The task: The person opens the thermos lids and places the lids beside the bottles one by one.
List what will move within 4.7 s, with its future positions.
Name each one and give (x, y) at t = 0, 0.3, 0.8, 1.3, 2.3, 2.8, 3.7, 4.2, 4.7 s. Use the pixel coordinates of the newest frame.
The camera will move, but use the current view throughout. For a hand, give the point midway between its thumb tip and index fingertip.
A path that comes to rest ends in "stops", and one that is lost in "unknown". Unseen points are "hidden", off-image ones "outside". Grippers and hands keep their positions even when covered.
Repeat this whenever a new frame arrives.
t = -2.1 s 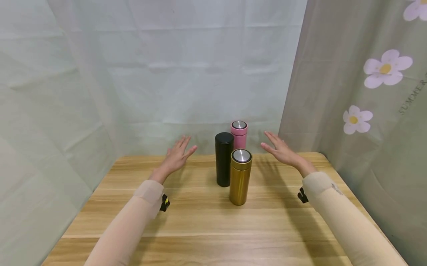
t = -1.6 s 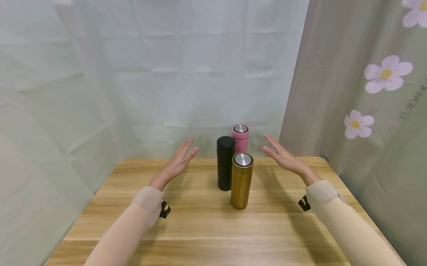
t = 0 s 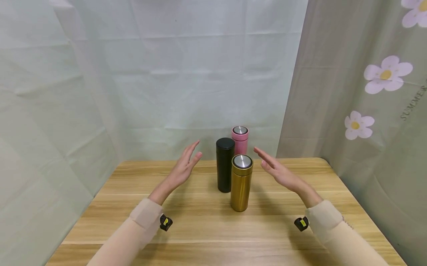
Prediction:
gold thermos bottle: (240, 190) (240, 190) (240, 190) (240, 190) (240, 190) (240, 190) (240, 190) (236, 187) (230, 185)
gold thermos lid with silver top: (242, 164) (242, 164) (242, 164) (242, 164) (242, 164) (242, 163) (241, 164) (237, 159) (231, 156)
left hand: (192, 146) (192, 147) (195, 148) (200, 151) (210, 156) (217, 158) (222, 157) (222, 153) (220, 150)
right hand: (251, 155) (248, 159) (247, 166) (244, 172) (236, 183) (234, 183) (230, 184) (225, 182) (220, 179)

